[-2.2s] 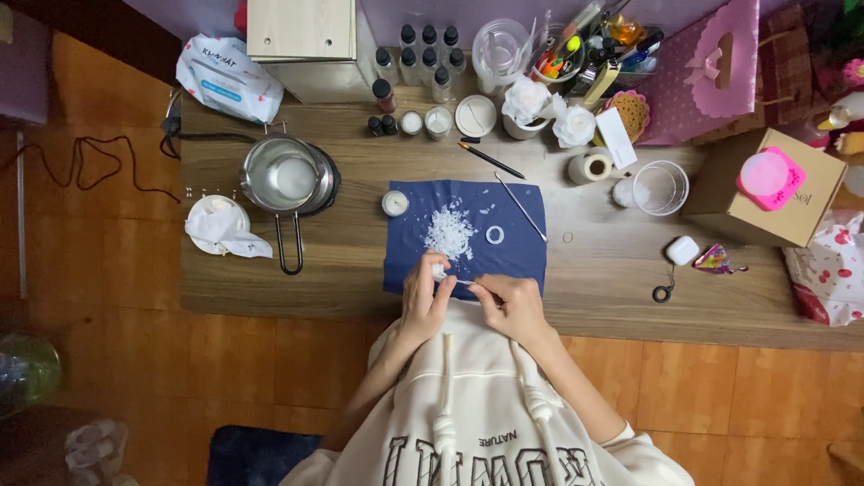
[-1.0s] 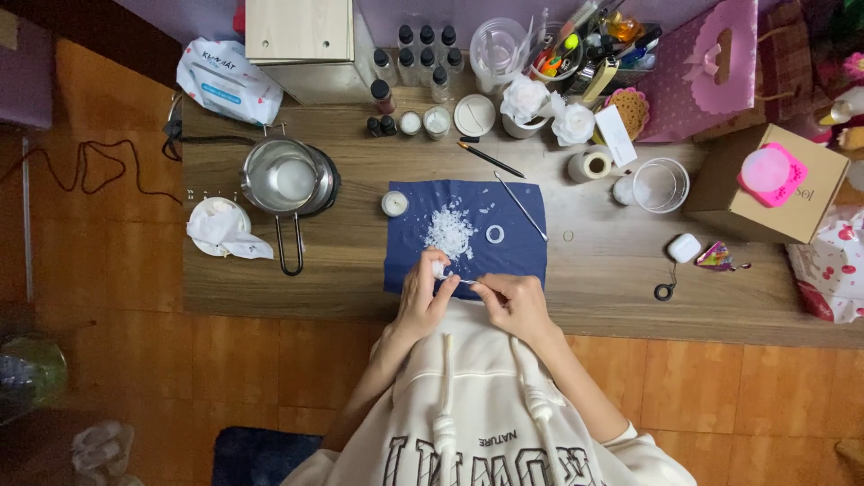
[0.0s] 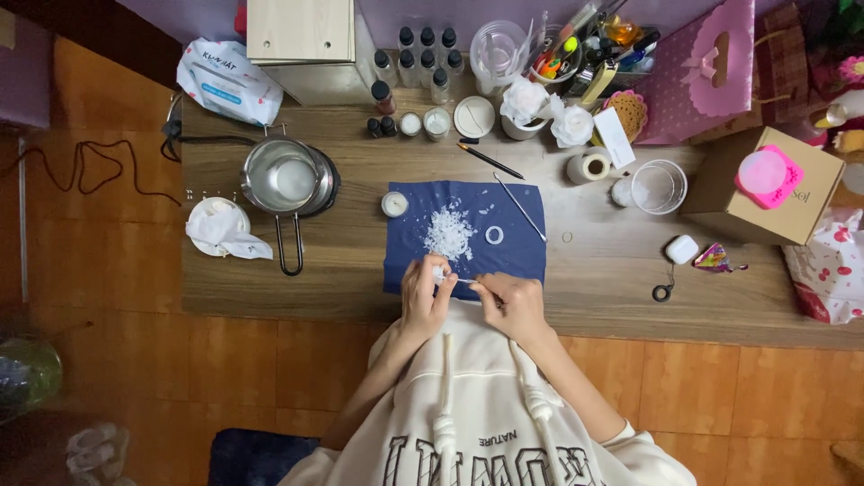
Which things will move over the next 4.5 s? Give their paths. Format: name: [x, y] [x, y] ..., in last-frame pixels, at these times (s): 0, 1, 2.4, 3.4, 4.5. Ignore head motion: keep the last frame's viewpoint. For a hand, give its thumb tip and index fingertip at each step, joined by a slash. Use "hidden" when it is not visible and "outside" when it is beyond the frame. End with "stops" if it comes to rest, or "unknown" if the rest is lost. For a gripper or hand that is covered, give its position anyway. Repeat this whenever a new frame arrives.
left hand: [453, 272]/[447, 275] [451, 272]/[450, 266] [448, 264]/[446, 263] [435, 256]/[444, 260] [449, 286]/[439, 270]
right hand: [473, 280]/[478, 290] [471, 281]/[476, 291] [465, 276]/[473, 293] [477, 270]/[480, 275] [467, 297]/[472, 314]

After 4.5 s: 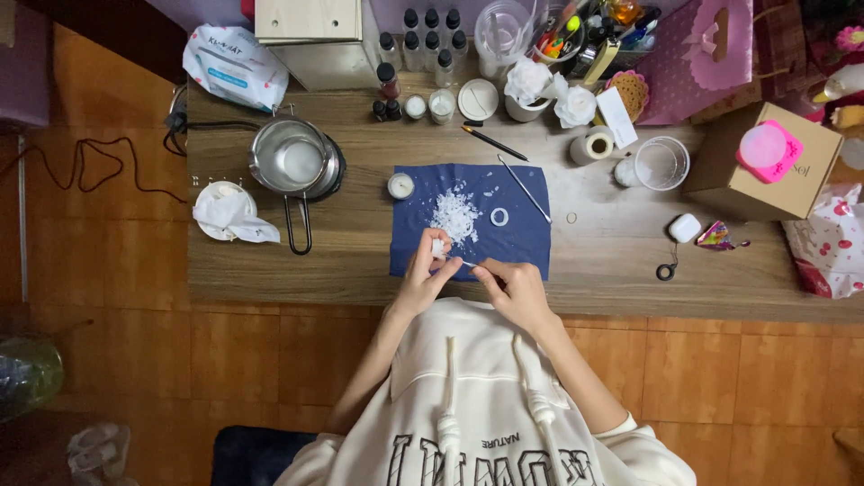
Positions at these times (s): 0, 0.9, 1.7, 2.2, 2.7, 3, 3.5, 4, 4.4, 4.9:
small white wax piece: [437, 247] [448, 253] [449, 261] [443, 249] [446, 254] [447, 257] [447, 262] [441, 253] [446, 260] [444, 250]
left hand: [459, 257]/[448, 242] [469, 261]/[457, 255] [465, 261]/[459, 265] [468, 257]/[450, 248] [463, 260]/[453, 254] [465, 263]/[455, 261] [462, 260]/[458, 265] [461, 260]/[449, 253] [462, 263]/[455, 264] [468, 259]/[452, 250]

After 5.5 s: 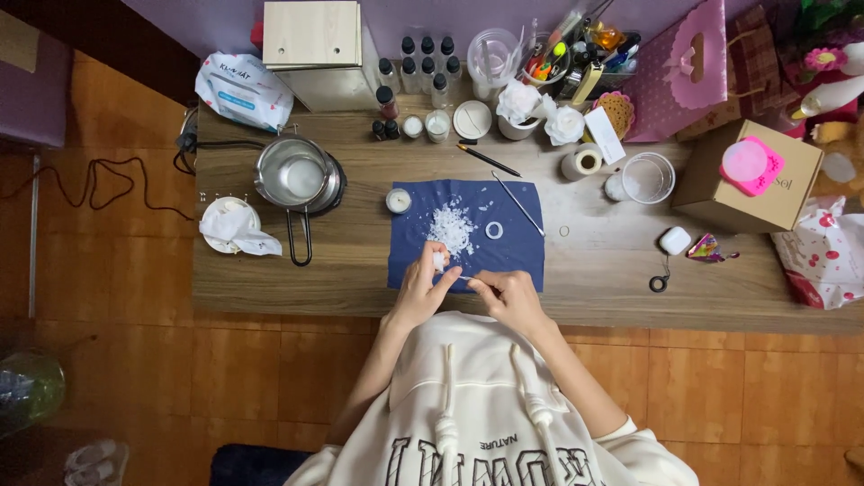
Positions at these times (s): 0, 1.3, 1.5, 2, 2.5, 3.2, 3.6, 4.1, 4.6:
left hand: [458, 267]/[446, 259] [439, 258]/[447, 236] [445, 264]/[452, 243] [440, 265]/[442, 243] [432, 261]/[440, 240] [435, 263]/[450, 243] [455, 274]/[448, 259] [446, 267]/[450, 253] [460, 275]/[445, 259]
right hand: [473, 280]/[479, 295] [475, 276]/[468, 273] [477, 278]/[471, 274] [477, 281]/[474, 280] [482, 278]/[475, 279] [473, 278]/[467, 279] stops

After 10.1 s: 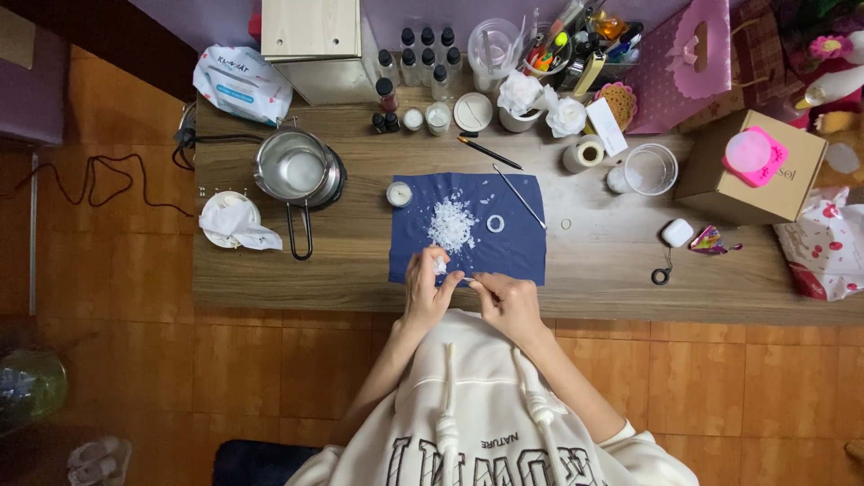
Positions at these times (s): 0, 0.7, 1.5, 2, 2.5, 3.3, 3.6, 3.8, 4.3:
left hand: [461, 271]/[446, 264] [463, 273]/[448, 276] [467, 264]/[448, 278] [443, 249]/[444, 261] [467, 268]/[454, 253] [464, 265]/[456, 264] [468, 267]/[458, 268] [470, 267]/[458, 270] [471, 268]/[458, 278]
right hand: [473, 279]/[473, 288] [475, 281]/[474, 287] [486, 274]/[481, 276] [485, 270]/[487, 269] [481, 270]/[474, 264] [483, 274]/[480, 278] [495, 278]/[486, 284] [497, 282]/[488, 284] [502, 285]/[489, 282]

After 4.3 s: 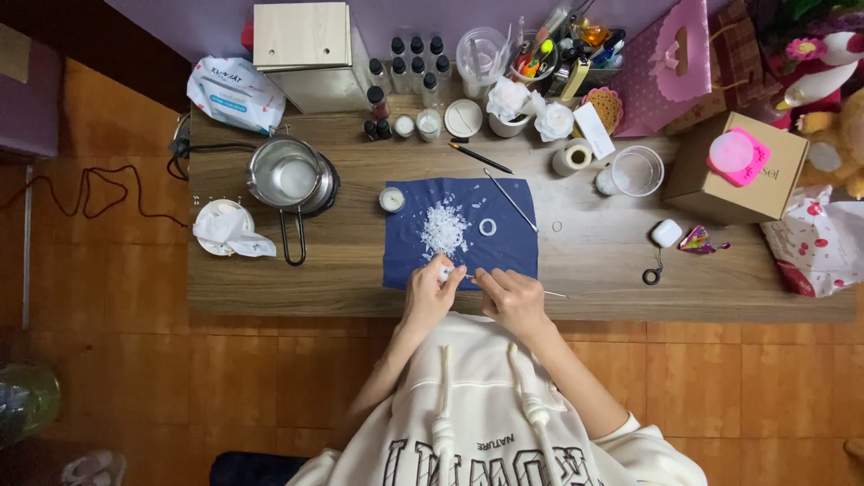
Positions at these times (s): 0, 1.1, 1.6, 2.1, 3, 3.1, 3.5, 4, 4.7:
thin metal carving tool: [473, 277] [469, 275] [464, 274] [467, 271] [482, 255] [479, 257] [467, 259] [466, 263] [467, 269]
left hand: [464, 268]/[451, 278] [460, 267]/[444, 286] [457, 273]/[448, 267] [458, 262]/[447, 273] [450, 253]/[452, 268] [456, 255]/[457, 266] [457, 261]/[448, 271] stops
right hand: [494, 284]/[482, 281] [490, 282]/[477, 277] [469, 276]/[466, 286] [473, 274]/[472, 273] [489, 260]/[489, 265] [488, 262]/[481, 265] [479, 265]/[467, 256] [473, 267]/[455, 254] [475, 276]/[459, 260]

